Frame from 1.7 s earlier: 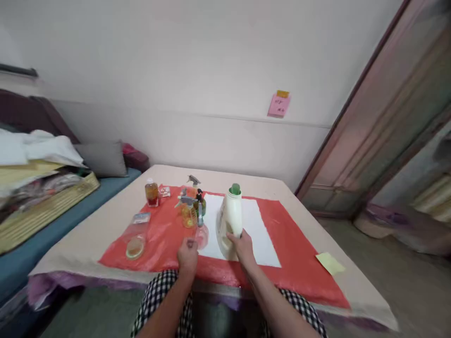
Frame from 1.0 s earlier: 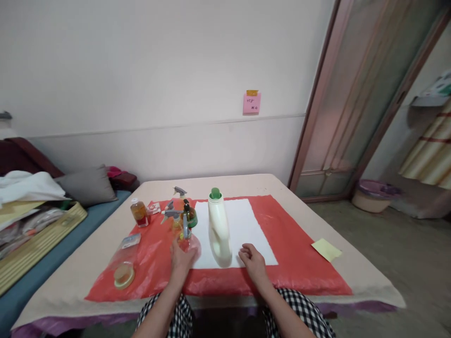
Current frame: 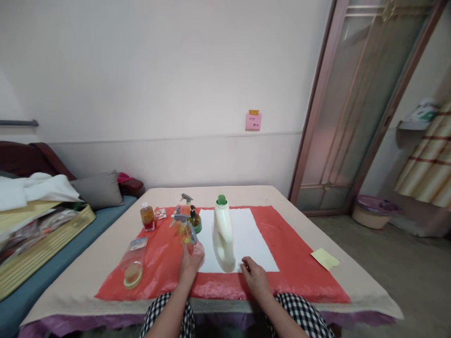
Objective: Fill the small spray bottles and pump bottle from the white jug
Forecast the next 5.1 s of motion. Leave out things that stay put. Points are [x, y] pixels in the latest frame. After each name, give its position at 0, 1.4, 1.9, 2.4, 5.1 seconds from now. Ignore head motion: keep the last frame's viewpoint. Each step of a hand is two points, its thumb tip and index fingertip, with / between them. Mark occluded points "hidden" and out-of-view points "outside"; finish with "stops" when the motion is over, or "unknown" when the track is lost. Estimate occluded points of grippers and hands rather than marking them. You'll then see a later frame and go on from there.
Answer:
round pink spray bottle: hidden [198, 254] [198, 254] [198, 254] [204, 241]
grey trigger spray head with tube: hidden [191, 231] [191, 231] [191, 231] [256, 236]
right hand: [242, 264]/[240, 264] [253, 251]/[254, 279] [253, 249]/[255, 277] [251, 249]/[253, 277] [256, 233]/[258, 235]

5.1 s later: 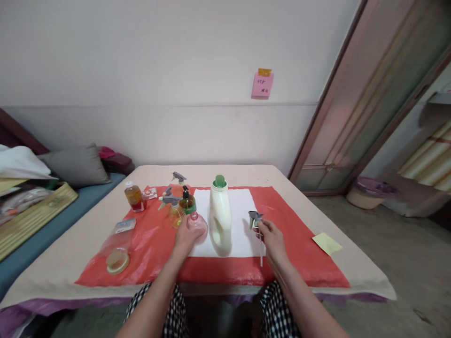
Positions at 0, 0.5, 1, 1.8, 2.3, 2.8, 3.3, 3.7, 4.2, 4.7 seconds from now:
white jug with green spout: [220, 216] [220, 216] [220, 215] [239, 222] [242, 211] [240, 213] [236, 212] stops
grey trigger spray head with tube: [256, 220] [247, 211] [241, 204] stops
left hand: [202, 230]/[193, 217] [203, 229]/[195, 217] [202, 232]/[191, 219] [217, 239]/[211, 226] [226, 207]/[223, 208] [215, 204]/[222, 209] [215, 210]/[221, 210] stops

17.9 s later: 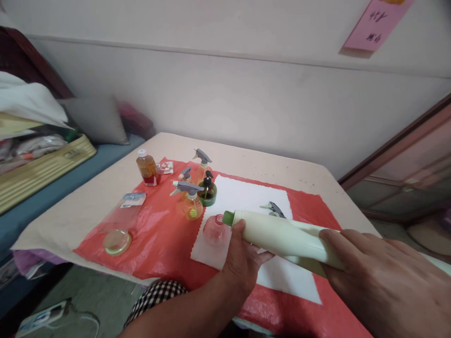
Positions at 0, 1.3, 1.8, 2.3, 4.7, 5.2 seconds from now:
white jug with green spout: [285, 238] [285, 238] [284, 238] [284, 238] [317, 212] [317, 203]
grey trigger spray head with tube: [274, 208] [274, 208] [274, 208] [274, 208] [276, 210] [268, 223]
left hand: [241, 219]/[255, 215] [241, 219]/[257, 215] [241, 219]/[255, 214] [241, 219]/[255, 215] [266, 244]/[264, 238] [276, 227]/[273, 237]
right hand: [342, 254]/[334, 258] [339, 253]/[335, 257] [338, 252]/[332, 254] [340, 251]/[333, 256] [338, 217]/[349, 229] [333, 212]/[341, 222]

